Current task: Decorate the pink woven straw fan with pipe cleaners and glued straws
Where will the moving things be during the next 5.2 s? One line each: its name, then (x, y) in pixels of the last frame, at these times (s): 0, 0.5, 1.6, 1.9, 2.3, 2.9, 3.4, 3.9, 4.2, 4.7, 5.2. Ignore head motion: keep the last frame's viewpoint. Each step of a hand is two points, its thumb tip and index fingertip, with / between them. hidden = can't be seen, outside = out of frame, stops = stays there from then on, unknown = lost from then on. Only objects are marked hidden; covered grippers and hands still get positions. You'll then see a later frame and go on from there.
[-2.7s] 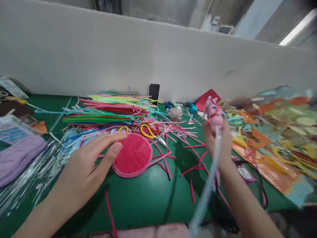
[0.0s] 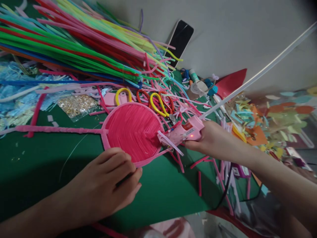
pink hot glue gun: (185, 132) (189, 127) (192, 118) (192, 119) (193, 119) (194, 121) (195, 122) (195, 138) (213, 144) stops
left hand: (137, 180)/(142, 175) (137, 180)/(141, 174) (138, 179)/(141, 174) (138, 179)/(140, 175) (139, 178)/(141, 174) (135, 171)/(140, 168) (145, 149)/(141, 151) (143, 132)/(139, 138) unknown
right hand: (184, 143)/(190, 142) (190, 138)/(203, 137) (193, 129)/(204, 129) (194, 129)/(205, 130) (194, 129)/(206, 131) unknown

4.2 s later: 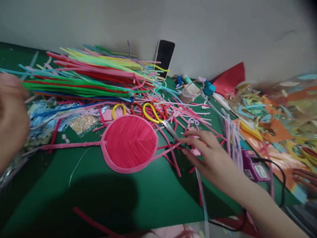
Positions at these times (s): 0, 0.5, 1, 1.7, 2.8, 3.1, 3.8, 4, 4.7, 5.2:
right hand: (187, 150)/(180, 141) (160, 158)/(163, 159) (159, 150)/(160, 152) (156, 145)/(158, 149) (158, 140)/(160, 137) (158, 138)/(155, 136) (158, 141)/(160, 139) (157, 142)/(158, 140) (155, 143)/(159, 138) (156, 143)/(160, 141)

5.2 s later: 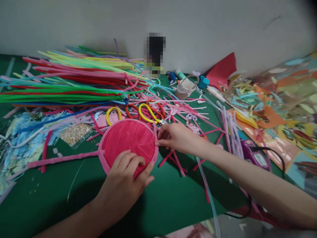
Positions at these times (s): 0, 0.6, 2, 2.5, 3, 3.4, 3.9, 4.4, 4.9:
pink woven round fan: (129, 148) (131, 151) (145, 117) (146, 121) (142, 124) (141, 122) (134, 124) (136, 135) (139, 142)
left hand: (148, 174)/(155, 163) (124, 144)/(128, 134) (142, 145)/(146, 116) (140, 133)/(134, 86) (144, 123)/(150, 119) (44, 77)/(65, 100) (126, 130)/(122, 115) (127, 137)/(123, 118) (128, 144)/(127, 125)
right hand: (156, 145)/(160, 142) (154, 167)/(150, 168) (175, 101)/(164, 108) (177, 104)/(166, 113) (176, 107)/(166, 119) (176, 107)/(165, 117) (167, 105)/(159, 117) (161, 102)/(154, 109) (157, 102)/(154, 110)

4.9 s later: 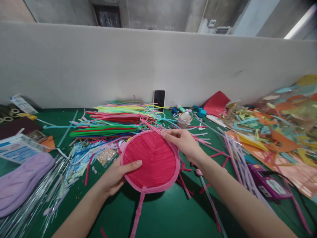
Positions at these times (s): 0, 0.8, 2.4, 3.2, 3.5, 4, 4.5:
pink woven round fan: (150, 161) (133, 142) (142, 156) (141, 157) (143, 169) stops
light pink pipe cleaner: hidden hidden hidden (125, 104) (156, 119) (156, 154) (152, 160)
left hand: (143, 161)/(142, 149) (130, 146)/(130, 139) (132, 148)/(137, 148) (130, 146)/(134, 146) (134, 147)/(138, 153) (129, 174)/(129, 175) (110, 152)/(109, 160)
right hand: (160, 133)/(160, 138) (158, 183)/(159, 189) (148, 165)/(139, 157) (133, 108)/(135, 109) (152, 128)/(158, 129) (162, 173)/(168, 175) (156, 179)/(162, 181)

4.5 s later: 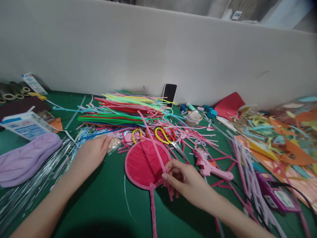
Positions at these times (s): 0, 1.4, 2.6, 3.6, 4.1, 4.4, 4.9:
pink hot glue gun: (209, 167) (192, 144) (165, 169) (155, 167) (149, 164) (160, 170) (163, 176)
light pink pipe cleaner: (158, 153) (116, 152) stops
left hand: (116, 140)/(114, 148) (127, 138)/(126, 144) (128, 142)/(126, 151) stops
right hand: (161, 173)/(166, 175) (185, 154)/(184, 152) (173, 180)/(169, 179) (162, 179)/(158, 178) (160, 172)/(157, 173) (164, 180)/(168, 177) (166, 187)/(172, 183)

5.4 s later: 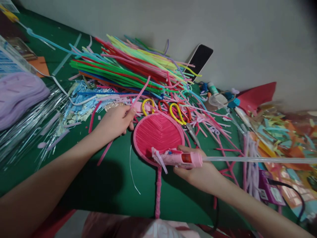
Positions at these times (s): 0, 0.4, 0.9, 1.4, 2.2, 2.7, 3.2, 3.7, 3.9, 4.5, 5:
pink hot glue gun: (179, 158) (181, 160) (183, 160) (186, 163) (195, 159) (188, 154) (167, 136) (162, 133) (162, 133) (163, 137) (164, 141)
light pink pipe cleaner: (125, 119) (125, 119) (125, 119) (124, 119) (141, 89) stops
left hand: (137, 111)/(133, 122) (137, 111)/(132, 122) (137, 110)/(132, 123) (137, 111)/(132, 123) (253, 141)/(228, 132) (263, 149)/(251, 150) (228, 118)/(214, 124) (211, 112)/(204, 119) (211, 111)/(204, 119) (213, 117)/(204, 122) (215, 120)/(205, 128)
right hand: (175, 165)/(182, 165) (177, 165)/(182, 168) (180, 165)/(183, 169) (185, 167)/(185, 172) (183, 155)/(180, 158) (217, 144)/(208, 141) (165, 141)/(169, 140) (162, 138)/(162, 133) (162, 139)/(160, 132) (164, 142)/(162, 145) (167, 146)/(165, 151)

